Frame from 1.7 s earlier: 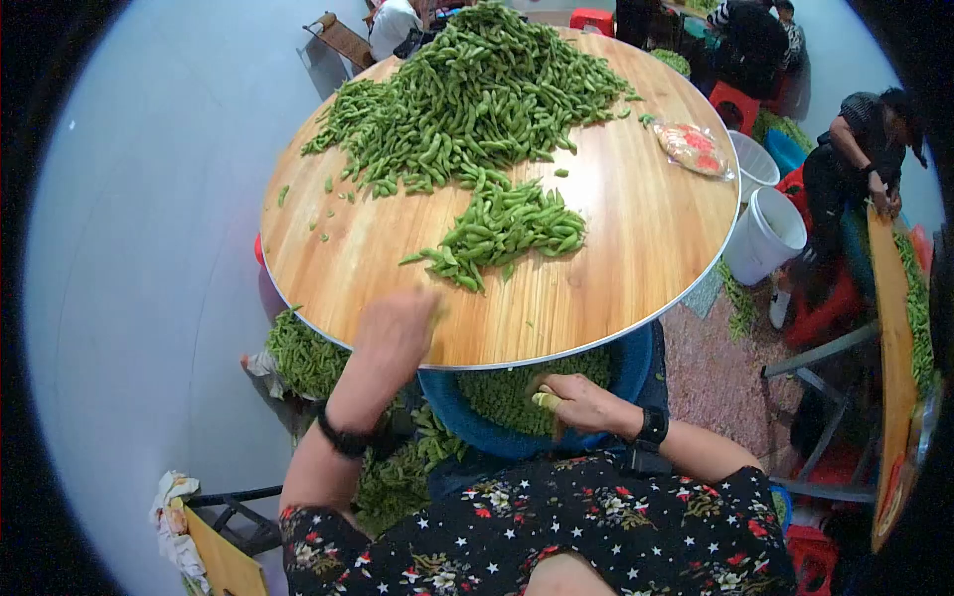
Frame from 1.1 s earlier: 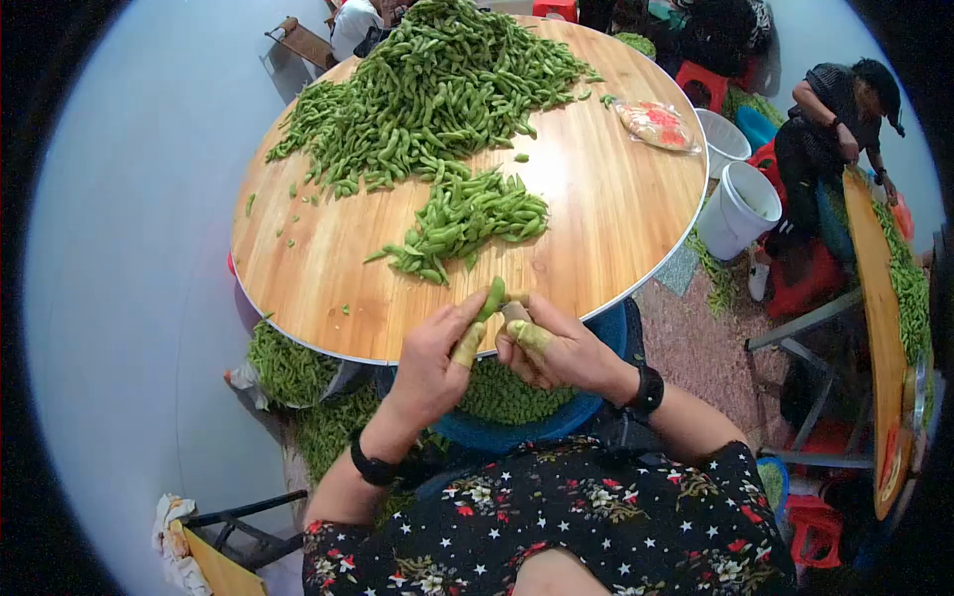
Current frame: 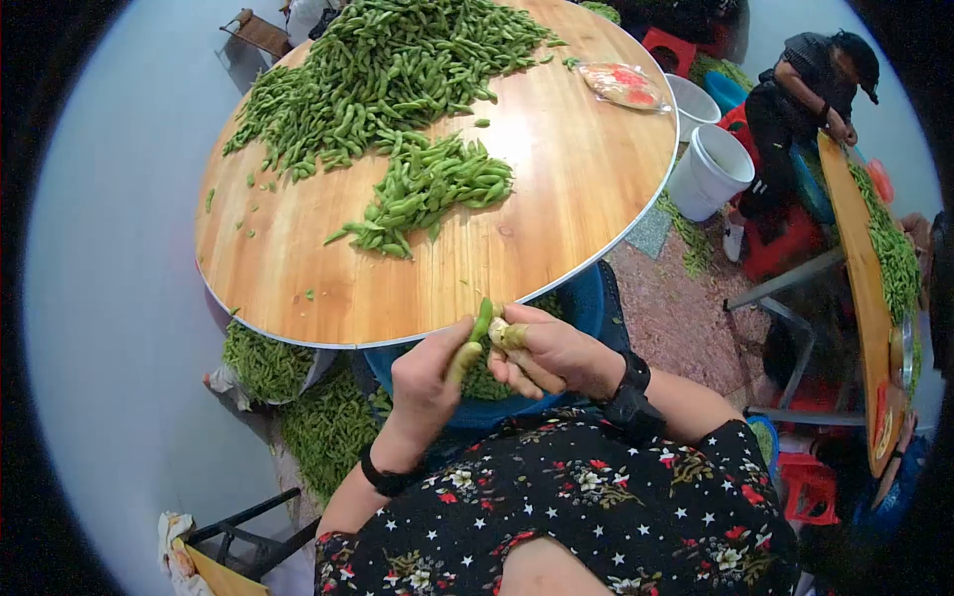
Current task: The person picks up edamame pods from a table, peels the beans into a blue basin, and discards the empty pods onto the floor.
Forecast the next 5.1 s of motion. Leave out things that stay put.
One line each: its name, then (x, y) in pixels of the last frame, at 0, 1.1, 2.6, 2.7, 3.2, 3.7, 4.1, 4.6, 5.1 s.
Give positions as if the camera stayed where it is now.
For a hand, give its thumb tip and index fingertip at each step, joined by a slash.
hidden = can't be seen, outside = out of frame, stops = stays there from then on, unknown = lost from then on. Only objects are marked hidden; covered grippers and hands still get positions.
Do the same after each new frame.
small wooden-handled knife: (514, 349) (510, 324) hidden hidden (496, 325) (477, 292) (490, 326) (514, 343) (505, 321)
green edamame pod: hidden hidden hidden hidden hidden (451, 272) (476, 315) (484, 317) (473, 317)
left hand: (474, 349)/(465, 311) (469, 353)/(471, 333) (380, 178)/(371, 177) (393, 162)/(384, 162) (389, 207)/(394, 176) (435, 290)/(444, 260) (465, 335)/(468, 283) (480, 346)/(478, 315) (456, 330)/(455, 311)
right hand: (495, 329)/(480, 337) (492, 340)/(496, 319) (773, 571)/outside outside (484, 333)/(470, 326) (467, 291)/(450, 280) (479, 320)/(461, 315) (492, 322)/(484, 330) (491, 333)/(496, 319)

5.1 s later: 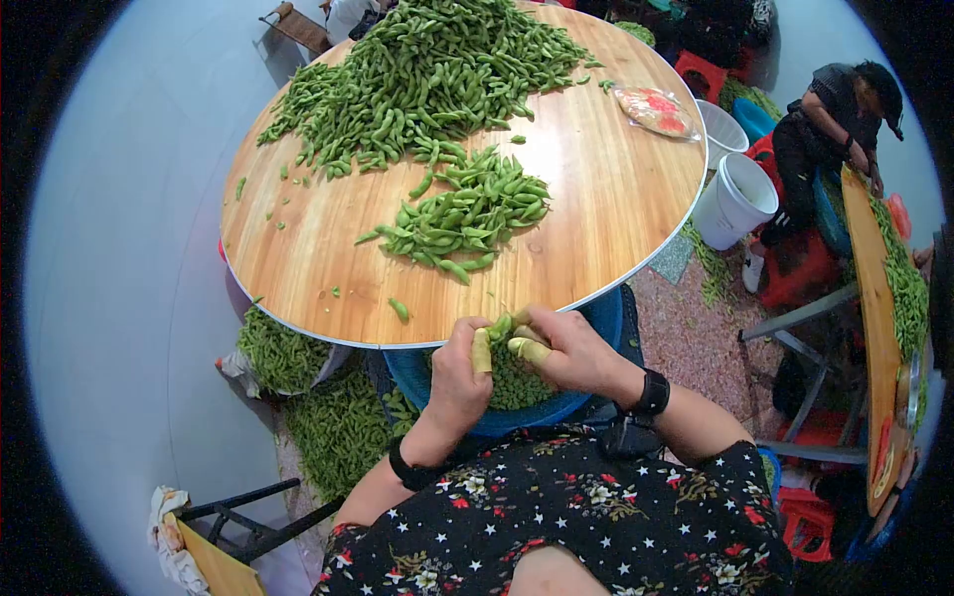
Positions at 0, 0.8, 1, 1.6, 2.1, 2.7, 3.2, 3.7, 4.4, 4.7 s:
small wooden-handled knife: (529, 335) (544, 285) (536, 305) (521, 314) (503, 328) (482, 346) (513, 352) (542, 358) (525, 340) (529, 333)
green edamame pod: (499, 329) (496, 304) (499, 300) (483, 320) hidden hidden hidden hidden hidden hidden
short green edamame pod: (400, 308) (400, 308) (400, 308) (400, 308) (400, 308) (456, 337) (483, 335) (512, 348) (504, 346) (494, 345)
left hand: (481, 340)/(481, 322) (481, 326)/(490, 317) (482, 318)/(487, 311) (484, 350)/(482, 339) (377, 341)/(375, 325) (441, 353)/(447, 325) (466, 352)/(470, 337) (487, 370)/(502, 347) (490, 364)/(494, 346) (484, 353)/(485, 333)
right hand: (516, 346)/(521, 332) (540, 305)/(537, 302) (516, 315)/(521, 311) (493, 338)/(500, 335) (514, 384)/(506, 378) (474, 346)/(465, 341) (506, 349)/(507, 339) (524, 344)/(514, 360) (512, 347)/(505, 339) (508, 344)/(504, 346)

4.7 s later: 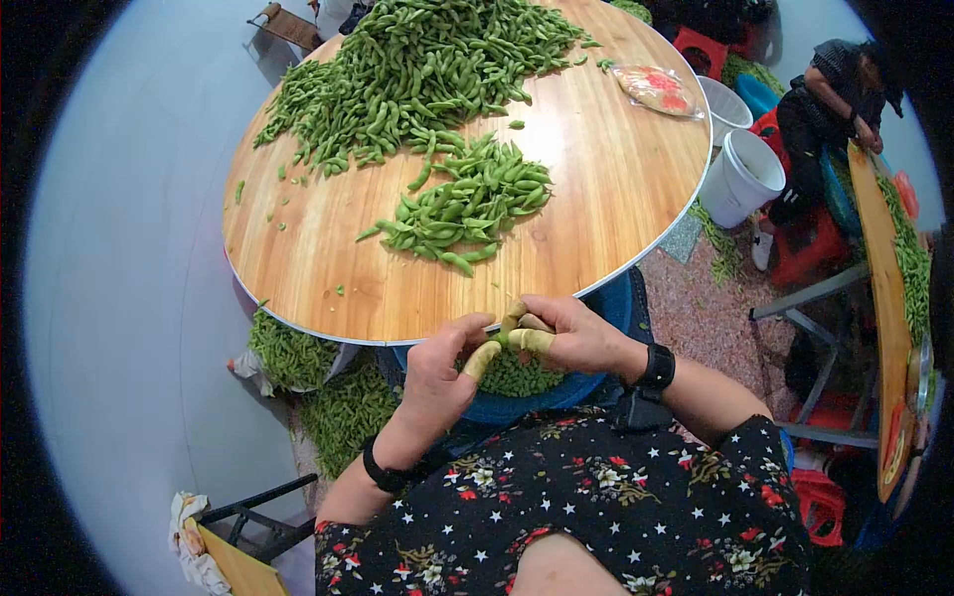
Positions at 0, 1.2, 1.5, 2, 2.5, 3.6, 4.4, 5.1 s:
small wooden-handled knife: (534, 325) (518, 270) (512, 280) (527, 336) (519, 331) (528, 282) hidden hidden
green edamame pod: hidden (497, 244) (489, 263) (491, 308) (490, 305) (489, 291) hidden hidden
left hand: (489, 348)/(489, 327) (472, 265)/(487, 237) (476, 287)/(485, 238) (478, 315)/(492, 288) (479, 321)/(480, 308) (466, 308)/(460, 268) (420, 334)/(426, 311) (464, 298)/(461, 276)
right hand: (513, 337)/(510, 339) (514, 269)/(497, 253) (506, 278)/(488, 272) (504, 309)/(486, 313) (500, 317)/(493, 322) (522, 289)/(521, 283) (515, 244)/(509, 236) (500, 296)/(499, 323)

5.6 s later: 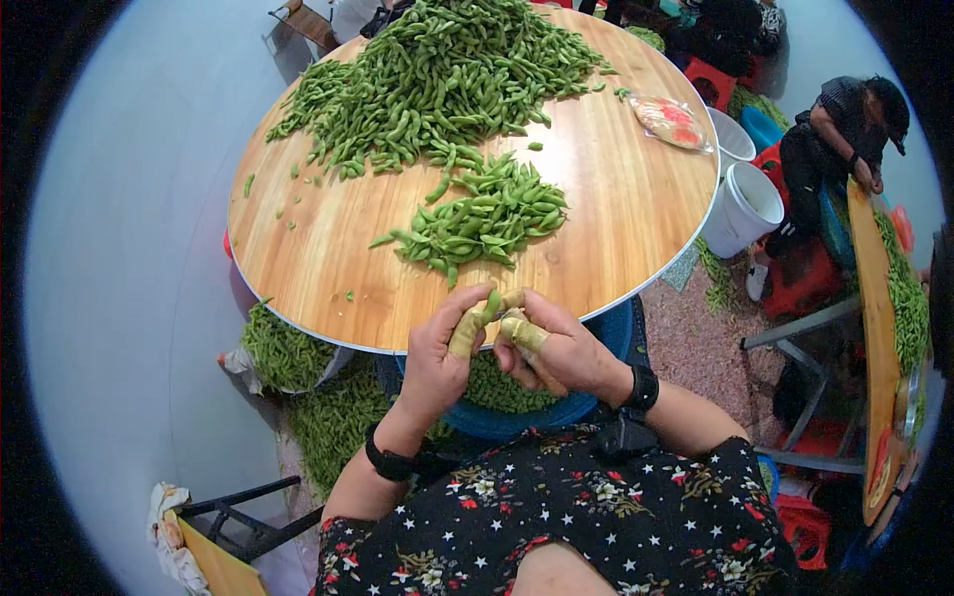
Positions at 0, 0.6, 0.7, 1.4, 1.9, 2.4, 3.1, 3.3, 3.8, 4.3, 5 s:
small wooden-handled knife: (516, 326) (519, 344) (523, 356) (515, 318) (532, 282) (522, 309) (519, 279) (527, 279) (512, 301) (524, 326) (528, 340)
green edamame pod: (492, 305) (498, 329) (492, 336) (490, 310) (500, 306) (494, 311) hidden hidden hidden hidden hidden
green edamame pod: (438, 189) (438, 189) (438, 189) (438, 189) (438, 189) (438, 189) (439, 174) (464, 227) (489, 279) (504, 312) (501, 314)
left hand: (479, 318)/(486, 290) (481, 346)/(493, 310) (478, 337)/(493, 311) (472, 321)/(479, 315) (489, 324)/(492, 312) (481, 340)/(480, 332) (421, 187)/(424, 177) (456, 247)/(456, 235) (478, 303)/(482, 262) (492, 336)/(502, 289) (493, 328)/(494, 312)
right hand: (506, 321)/(493, 323) (508, 338)/(492, 337) (505, 332)/(485, 334) (504, 318)/(504, 310) (515, 295)/(514, 279) (496, 331)/(500, 327) (515, 282)/(500, 259) (523, 280)/(502, 263) (502, 302)/(484, 284) (516, 327)/(494, 320) (513, 326)/(504, 332)

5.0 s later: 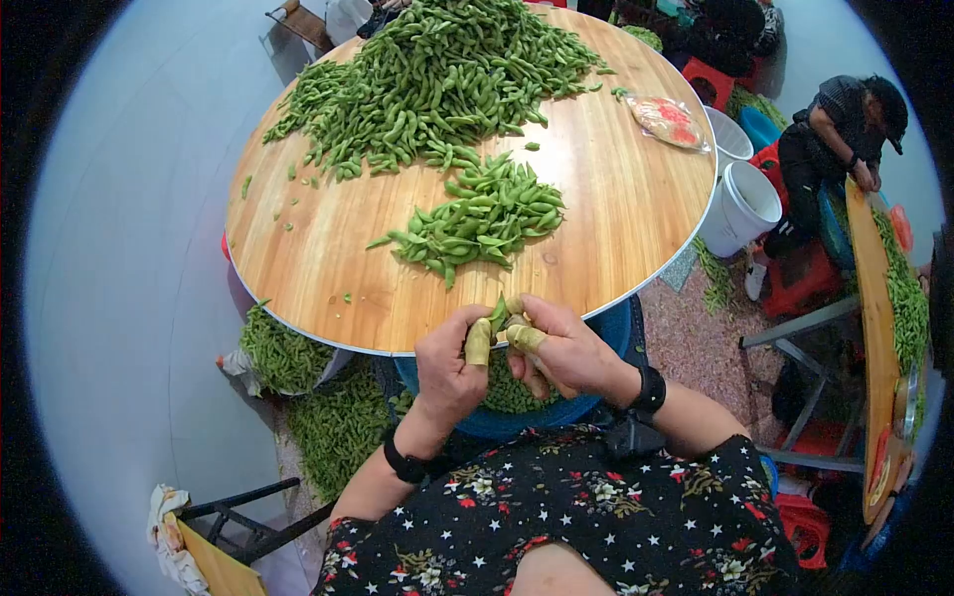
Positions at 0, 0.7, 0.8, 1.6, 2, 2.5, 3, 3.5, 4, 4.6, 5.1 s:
small wooden-handled knife: (525, 341) (522, 337) (522, 338) (543, 326) (534, 333) (520, 351) (523, 315) (511, 309) (527, 342) (527, 327) (524, 325)
green edamame pod: (498, 314) hidden hidden (484, 322) (496, 347) hidden hidden hidden hidden hidden hidden
green edamame pod: hidden hidden hidden hidden hidden hidden hidden (480, 303) (504, 353) (503, 334) hidden
left hand: (490, 329)/(490, 313) (507, 362)/(508, 344) (507, 362)/(510, 346) (488, 331)/(489, 321) (492, 365)/(498, 343) (382, 323)/(385, 303) (406, 224)/(415, 210) (471, 317)/(467, 304) (483, 364)/(490, 350) (483, 354)/(493, 335) (402, 309)/(391, 301)
right hand: (509, 327)/(501, 333) (517, 347)/(515, 328) (519, 348)/(516, 330) (524, 341)/(537, 342) (511, 351)/(509, 331) (514, 372)/(520, 365) (517, 325)/(498, 311) (505, 319)/(494, 298) (522, 352)/(521, 345) (510, 331)/(516, 332) (514, 342)/(515, 339)

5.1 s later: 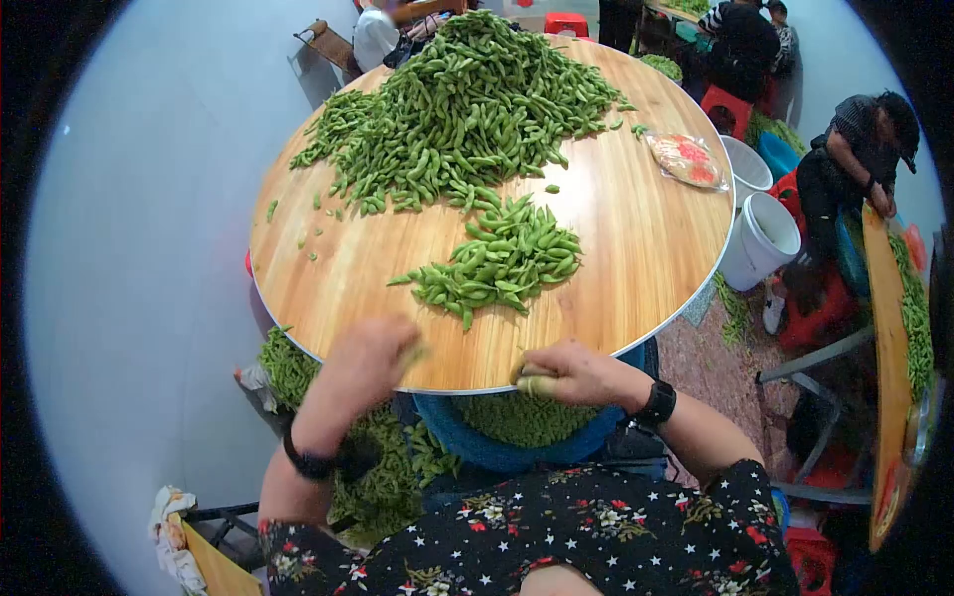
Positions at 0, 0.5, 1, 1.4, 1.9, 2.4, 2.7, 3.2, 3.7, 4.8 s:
small wooden-handled knife: (537, 371) (547, 354) (517, 346) (521, 354) (541, 392) (533, 377) (544, 365) (525, 375) (537, 398) (531, 337)
green edamame pod: hidden hidden (502, 330) (505, 337) (510, 369) (511, 367) (519, 373) hidden hidden hidden
left hand: (420, 351)/(409, 342) (422, 169)/(416, 168) (493, 356)/(496, 318) (489, 357)/(497, 324) (500, 381)/(507, 358) (503, 387)/(503, 368) (501, 386)/(507, 374) (514, 395)/(518, 386) (434, 319)/(432, 307) (498, 341)/(508, 311)
right hand: (526, 387)/(527, 383) (537, 355)/(515, 350) (509, 349)/(498, 337) (514, 356)/(500, 343) (525, 370)/(514, 376) (528, 380)/(530, 387) (525, 378)/(540, 365) (521, 386)/(524, 372) (542, 413)/(522, 402) (526, 338)/(514, 325)

